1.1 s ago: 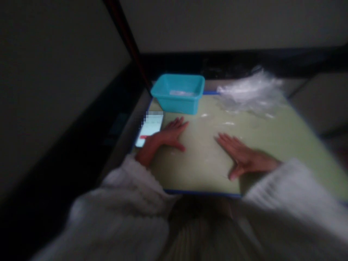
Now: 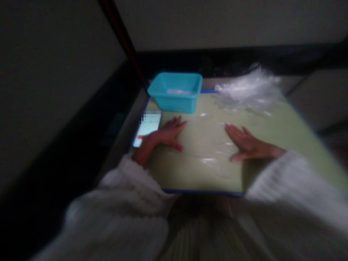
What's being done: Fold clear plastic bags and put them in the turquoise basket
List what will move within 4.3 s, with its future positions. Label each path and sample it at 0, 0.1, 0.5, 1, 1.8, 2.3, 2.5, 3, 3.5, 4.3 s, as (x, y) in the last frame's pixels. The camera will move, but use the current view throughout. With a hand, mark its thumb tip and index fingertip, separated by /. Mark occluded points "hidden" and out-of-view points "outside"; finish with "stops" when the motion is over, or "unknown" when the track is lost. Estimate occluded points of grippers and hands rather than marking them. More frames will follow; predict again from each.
left hand: (181, 151)/(185, 122) (180, 151)/(184, 122) (221, 161)/(227, 139) (205, 155)/(211, 138) (206, 149)/(210, 133) (204, 140)/(203, 124) (202, 139)/(201, 124) (188, 131)/(185, 118) (186, 128)/(186, 117) (183, 124)/(187, 116)

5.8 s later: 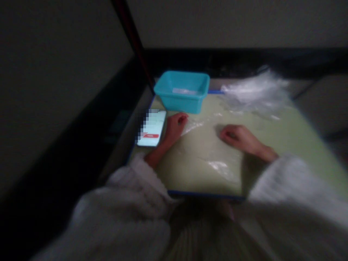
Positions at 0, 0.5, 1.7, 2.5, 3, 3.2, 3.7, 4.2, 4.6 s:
clear plastic bag: (211, 141) (211, 141) (212, 144) (222, 106) (216, 127) (214, 130) (211, 136) (214, 138) (215, 145)
left hand: (186, 120)/(189, 119) (186, 122)/(188, 116) (187, 119)/(186, 120) (191, 117)/(189, 118) (194, 138)/(194, 140) (193, 144)/(195, 144) (198, 146)/(198, 148) (210, 157)/(220, 145) (213, 157)/(218, 153)
right hand: (222, 137)/(224, 140) (231, 128)/(229, 123) (235, 127)/(236, 129) (250, 119)/(249, 120) (240, 128)/(237, 130) (229, 142)/(228, 144) (224, 153)/(222, 154) (235, 123)/(232, 125) (235, 122)/(230, 121)

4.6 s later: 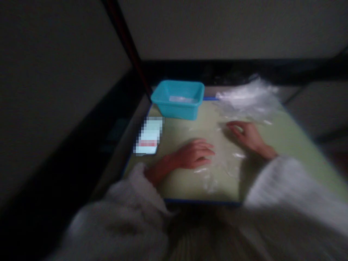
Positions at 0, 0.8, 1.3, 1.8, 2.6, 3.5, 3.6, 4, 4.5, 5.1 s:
left hand: (210, 163)/(215, 158) (206, 149)/(205, 134) (203, 146)/(203, 132) (194, 144)/(196, 131) (199, 141)/(199, 131) (211, 150)/(210, 134) (210, 149)/(208, 133) (194, 151)/(195, 132) (202, 155)/(202, 134) (201, 162)/(208, 152)
right hand: (231, 128)/(226, 127) (219, 139)/(220, 122) (214, 145)/(215, 126) (222, 142)/(222, 124) (217, 143)/(215, 125) (217, 148)/(216, 127) (217, 149)/(216, 127) (218, 149)/(216, 127) (231, 165)/(219, 131) (233, 165)/(221, 132)

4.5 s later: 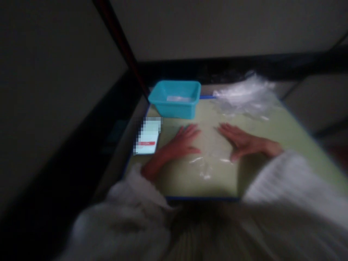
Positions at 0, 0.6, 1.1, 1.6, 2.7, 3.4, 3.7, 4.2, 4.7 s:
clear plastic bag: (208, 147) (208, 148) (205, 148) (205, 149) (202, 149) (200, 149) (199, 149) (200, 145) (201, 143)
left hand: (201, 153)/(201, 133) (201, 160)/(207, 150) (179, 138)/(180, 135) (215, 168)/(214, 147) (181, 153)/(182, 147) (170, 162)/(176, 156) (172, 160)/(176, 157) (172, 161)/(176, 155) (177, 148)/(181, 143)
right hand: (230, 161)/(218, 129) (232, 162)/(219, 130) (221, 157)/(215, 123) (206, 178)/(202, 137) (214, 185)/(211, 176) (216, 175)/(217, 176) (212, 184)/(213, 184) (219, 155)/(218, 158) (218, 144)/(220, 147)

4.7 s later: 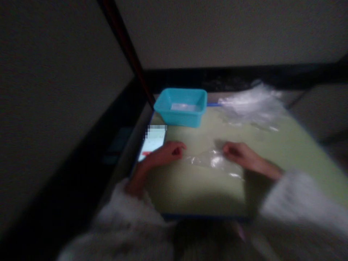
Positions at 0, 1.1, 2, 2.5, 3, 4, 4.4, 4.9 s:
left hand: (181, 157)/(186, 152) (196, 166)/(201, 166) (177, 156)/(178, 158) (219, 181)/(219, 155) (210, 182)/(216, 160) (186, 155)/(186, 160) (186, 157)/(190, 155) (187, 156)/(191, 153)
right hand: (225, 155)/(227, 158) (219, 176)/(208, 176) (224, 172)/(213, 152) (226, 181)/(217, 152) (227, 178)/(217, 151) (219, 185)/(204, 166) (222, 186)/(206, 167) (231, 183)/(214, 176)

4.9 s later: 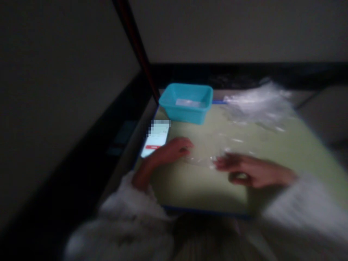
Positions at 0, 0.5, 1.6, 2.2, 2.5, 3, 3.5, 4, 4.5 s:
left hand: (189, 152)/(193, 149) (193, 164)/(198, 143) (195, 167)/(201, 148) (195, 168)/(201, 149) (196, 168)/(201, 149) (196, 156)/(199, 146) (195, 154)/(198, 145) (195, 154)/(198, 146) (196, 152)/(200, 139)
right hand: (233, 181)/(216, 173) (232, 164)/(220, 159) (231, 161)/(231, 165) (248, 175)/(249, 176) (257, 178)/(259, 178) (234, 138)/(230, 136) unknown

